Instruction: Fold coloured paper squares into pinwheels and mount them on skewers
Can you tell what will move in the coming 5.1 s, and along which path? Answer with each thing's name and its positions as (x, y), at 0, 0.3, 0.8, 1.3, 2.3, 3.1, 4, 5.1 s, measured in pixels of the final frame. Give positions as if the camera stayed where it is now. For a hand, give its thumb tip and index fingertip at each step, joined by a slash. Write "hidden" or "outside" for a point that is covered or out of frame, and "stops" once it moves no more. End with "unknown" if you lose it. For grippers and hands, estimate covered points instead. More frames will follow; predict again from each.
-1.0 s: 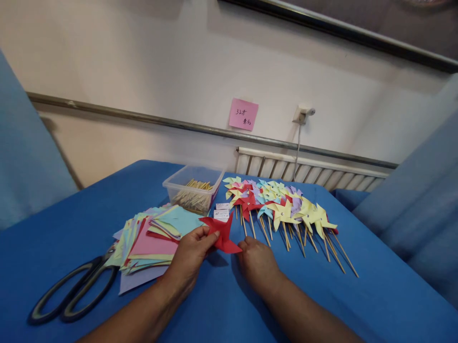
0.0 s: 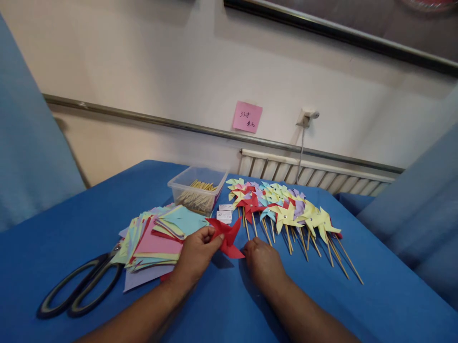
red paper pinwheel: (225, 237) (226, 238) (230, 241) (232, 242) (233, 243) (233, 243) (238, 249) (238, 250)
small metal thumbtack: hidden (247, 244) (237, 246) (238, 246) (237, 247) (236, 248) hidden hidden
left hand: (227, 235)/(220, 241) (226, 237)/(220, 244) (234, 244)/(229, 251) (236, 246)/(232, 252) unknown
right hand: (250, 250)/(247, 253) (251, 246)/(244, 245) (240, 250)/(236, 250) (242, 250)/(238, 250) (241, 251)/(237, 254) (241, 251)/(238, 254) (240, 252)/(257, 216) (239, 253)/(238, 253)

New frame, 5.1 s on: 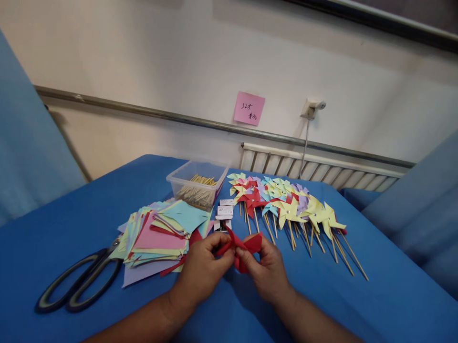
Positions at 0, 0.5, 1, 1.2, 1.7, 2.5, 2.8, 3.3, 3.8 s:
red paper pinwheel: (238, 247) (238, 247) (237, 244) (236, 242) (235, 240) (238, 241) (237, 242) (237, 241) (240, 233)
left hand: (236, 250)/(236, 253) (235, 248)/(233, 253) (236, 246)/(236, 245) (236, 245)/(234, 244) (235, 243)/(232, 243) (236, 245)/(231, 249) (239, 244)/(234, 247) (238, 242)/(233, 245) (238, 243)/(236, 240)
right hand: (240, 250)/(239, 250) (239, 248)/(238, 248) (240, 246)/(239, 248) (238, 245)/(238, 246) (237, 244)/(236, 246) (237, 241)/(237, 243) (238, 241)/(235, 238) (237, 242)/(235, 237) (249, 240)/(245, 240)

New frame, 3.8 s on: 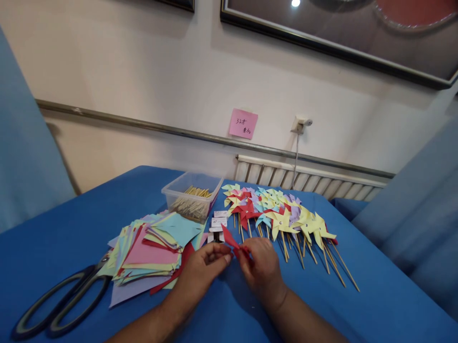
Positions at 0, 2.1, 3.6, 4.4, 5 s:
red paper pinwheel: (235, 246) (230, 259) (229, 246) stops
left hand: (233, 256)/(230, 253) (235, 262)/(234, 264) (233, 251)/(228, 260) stops

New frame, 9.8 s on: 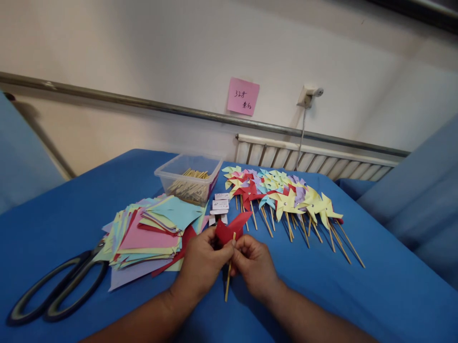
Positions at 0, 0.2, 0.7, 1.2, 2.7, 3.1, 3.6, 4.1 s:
red paper pinwheel: (231, 230) (231, 229) (230, 228) (231, 229) (240, 219) (227, 225) (224, 222) (219, 217)
wooden skewer: (230, 268) (230, 267) (229, 267) (229, 266) (234, 253) (232, 263) (232, 259) (225, 247)
small metal thumbtack: hidden hidden hidden hidden (240, 217) (226, 224) (223, 221) (218, 217)
left hand: (234, 243)/(233, 240) (235, 242)/(232, 238) (235, 243)/(234, 238) (235, 243)/(235, 238) (224, 227)/(224, 218) (222, 226)/(224, 227) (228, 227)/(225, 226) (224, 223)/(218, 222)
right hand: (227, 245)/(234, 256) (226, 247)/(233, 256) (223, 250)/(232, 257) (224, 249)/(232, 256) (232, 241)/(233, 247) (230, 250)/(224, 256) (228, 247)/(224, 253) (220, 254)/(225, 252)

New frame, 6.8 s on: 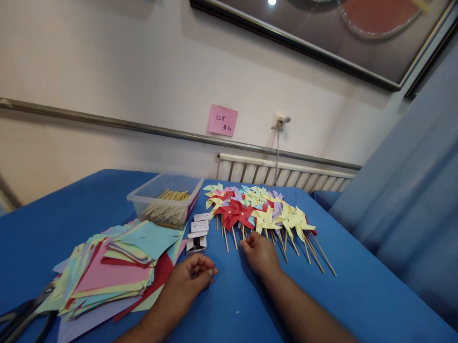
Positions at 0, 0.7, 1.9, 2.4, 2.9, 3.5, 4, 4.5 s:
light blue slit paper square: (152, 238) (152, 238) (152, 238) (152, 238) (154, 237) (153, 225) (224, 267) (228, 254)
left hand: (217, 269)/(213, 270) (217, 274)/(215, 274) (219, 294)/(220, 298) (201, 271)/(203, 273) (167, 245)/(163, 246) (153, 229)/(154, 228) (201, 280)/(214, 277) (206, 264)/(208, 243)
right hand: (243, 241)/(247, 247) (244, 242)/(246, 248) (228, 257)/(235, 271) (206, 262)/(210, 278) (193, 290)/(199, 297) (195, 289)/(200, 297) (238, 242)/(211, 258) (238, 242)/(230, 239)

